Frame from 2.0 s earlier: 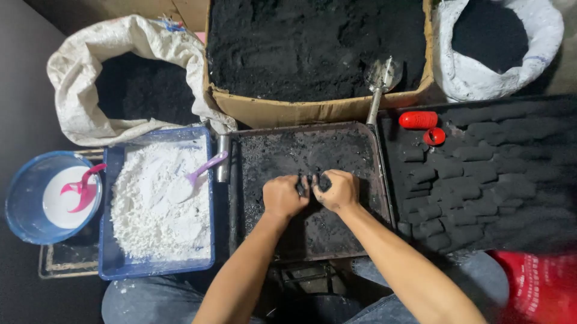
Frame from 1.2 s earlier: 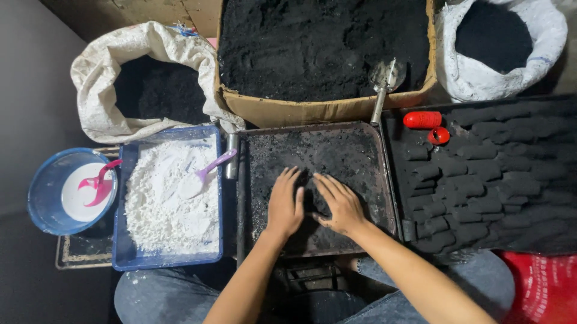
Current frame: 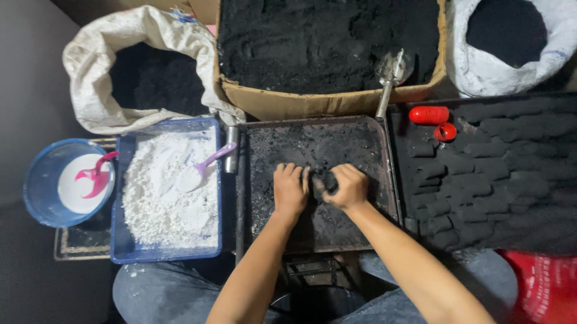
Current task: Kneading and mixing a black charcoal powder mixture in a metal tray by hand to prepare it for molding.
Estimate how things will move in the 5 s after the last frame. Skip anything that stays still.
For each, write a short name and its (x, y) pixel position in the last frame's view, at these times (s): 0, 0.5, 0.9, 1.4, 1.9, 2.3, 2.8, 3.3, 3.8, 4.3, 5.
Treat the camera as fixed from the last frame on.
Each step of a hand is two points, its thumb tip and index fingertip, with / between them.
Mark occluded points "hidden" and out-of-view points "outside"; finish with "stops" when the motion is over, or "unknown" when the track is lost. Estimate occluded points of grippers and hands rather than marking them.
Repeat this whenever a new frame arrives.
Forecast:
clump of black charcoal mixture: (318, 183) (322, 189) (316, 185) (315, 177) (317, 188) (316, 186) (308, 189) (310, 189) (310, 183) (314, 186) (312, 179)
left hand: (309, 169)/(303, 174) (304, 185)/(301, 181) (311, 178)/(307, 183) (310, 168)/(306, 176) (284, 191)/(264, 175) (303, 190)/(290, 168) (314, 197)/(292, 168) (307, 187)/(301, 165) (305, 182)/(299, 167) (312, 189)/(299, 167) (311, 182)/(305, 167)
right hand: (318, 188)/(330, 174) (336, 187)/(335, 170) (315, 186)/(321, 188) (316, 174)/(323, 180) (349, 183)/(356, 164) (327, 196)/(332, 171) (323, 207)/(313, 174) (316, 207)/(311, 172) (302, 205)/(321, 183) (320, 197)/(322, 176) (321, 180)/(324, 183)

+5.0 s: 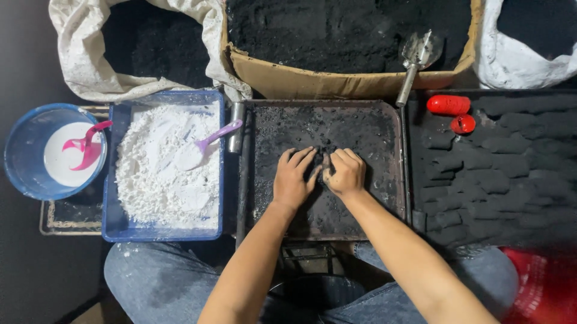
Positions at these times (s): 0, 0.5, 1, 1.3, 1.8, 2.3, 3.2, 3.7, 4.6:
clump of black charcoal mixture: (321, 164) (330, 171) (325, 167) (328, 164) (331, 179) (338, 178) (318, 183) (313, 181) (314, 179)
left hand: (320, 167)/(315, 151) (293, 171)/(288, 151) (313, 171)/(297, 148) (325, 168)/(315, 146) (309, 189)/(290, 166) (341, 219)/(314, 167) (299, 194)/(304, 168) (303, 190)/(302, 167) (304, 192)/(298, 165)
right hand: (330, 166)/(333, 169) (366, 172)/(370, 153) (335, 170)/(350, 149) (338, 164)/(335, 146) (340, 155)/(336, 136) (358, 206)/(352, 152) (321, 204)/(319, 156) (304, 189)/(317, 160) (300, 165)/(317, 162)

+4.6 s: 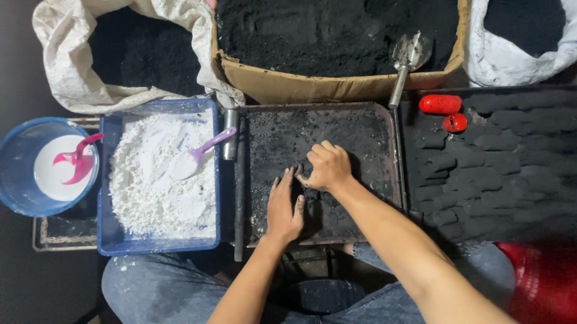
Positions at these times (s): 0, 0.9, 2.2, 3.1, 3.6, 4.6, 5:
clump of black charcoal mixture: (311, 183) (320, 181) (320, 180) (318, 181) (320, 178) (326, 176) (311, 176)
left hand: (302, 196)/(294, 170) (299, 194)/(296, 172) (308, 190)/(308, 171) (314, 193)/(309, 171) (313, 193)/(308, 171) (306, 174)/(302, 157) (294, 171)/(293, 156)
right hand: (297, 169)/(314, 165) (326, 164)/(332, 162) (325, 194)/(326, 163) (312, 172)/(325, 169) (312, 164)/(322, 161) (334, 164)/(329, 146) (316, 180)/(309, 165)

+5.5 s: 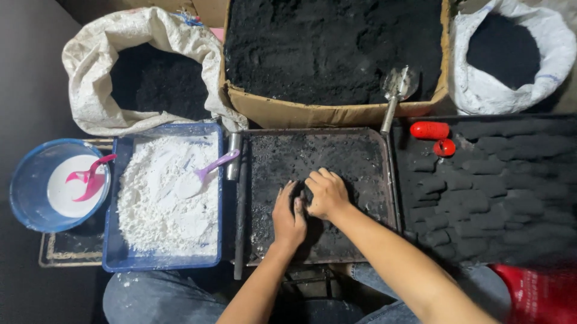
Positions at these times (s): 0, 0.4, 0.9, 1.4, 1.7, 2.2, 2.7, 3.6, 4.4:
clump of black charcoal mixture: (308, 198) (308, 198) (319, 199) (325, 201) (315, 198) (314, 198) (316, 199) (327, 201) (324, 194)
left hand: (296, 198)/(297, 184) (299, 201)/(299, 186) (296, 203)/(296, 187) (309, 198)/(307, 185) (302, 199)/(304, 187) (303, 202)/(303, 187) (304, 200)/(303, 187) (327, 216)/(315, 180) (321, 191)/(315, 192)
right hand: (307, 197)/(309, 190) (302, 189)/(310, 188) (309, 185)/(319, 180) (327, 205)/(329, 183) (315, 206)/(317, 191) (316, 198)/(317, 196) (314, 192)/(318, 194) (335, 206)/(330, 194) (325, 196)/(331, 195)

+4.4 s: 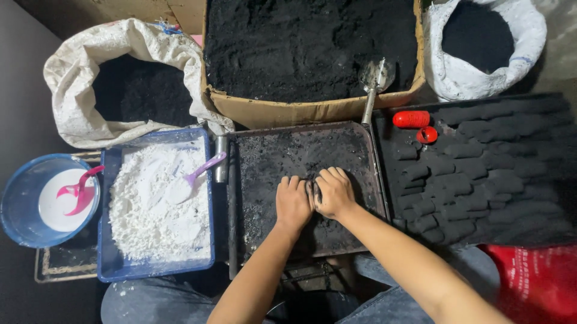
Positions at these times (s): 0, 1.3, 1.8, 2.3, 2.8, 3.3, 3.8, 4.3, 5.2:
clump of black charcoal mixture: (313, 189) (318, 192) (319, 198) (308, 190) (302, 199) (297, 196) (298, 193) (313, 194) (315, 194)
left hand: (310, 186)/(305, 188) (291, 182)/(288, 179) (298, 208)/(290, 185) (306, 195)/(295, 176) (279, 196)/(272, 181) (292, 203)/(280, 183) (296, 201)/(275, 180) (295, 200)/(282, 180) (312, 226)/(302, 173)
right hand: (315, 191)/(320, 190) (331, 154)/(339, 165) (334, 194)/(331, 181) (316, 191)/(310, 171) (299, 213)/(287, 187) (300, 196)/(295, 191) (285, 193)/(297, 190) (325, 167)/(326, 154) (326, 224)/(322, 177)

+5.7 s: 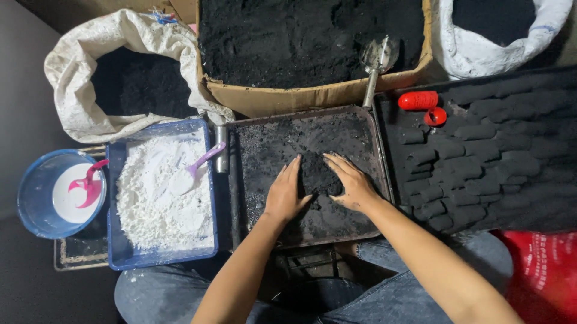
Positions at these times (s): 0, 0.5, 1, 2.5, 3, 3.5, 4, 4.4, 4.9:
clump of black charcoal mixture: (317, 176) (321, 181) (323, 179) (313, 172) (318, 181) (307, 188) (302, 187) (298, 184) (309, 189)
left hand: (311, 198)/(300, 154) (318, 185)/(295, 166) (307, 185)/(300, 167) (300, 180)/(295, 162) (305, 196)/(299, 175) (278, 189)/(279, 172) (273, 188)/(275, 172) (278, 187)/(278, 171) (282, 186)/(290, 176)
right hand: (331, 196)/(324, 160) (329, 187)/(329, 167) (336, 173)/(341, 163) (317, 180)/(328, 161) (318, 197)/(320, 157) (314, 223)/(298, 183) (302, 191)/(302, 189) (288, 177)/(292, 181) (314, 194)/(309, 183)

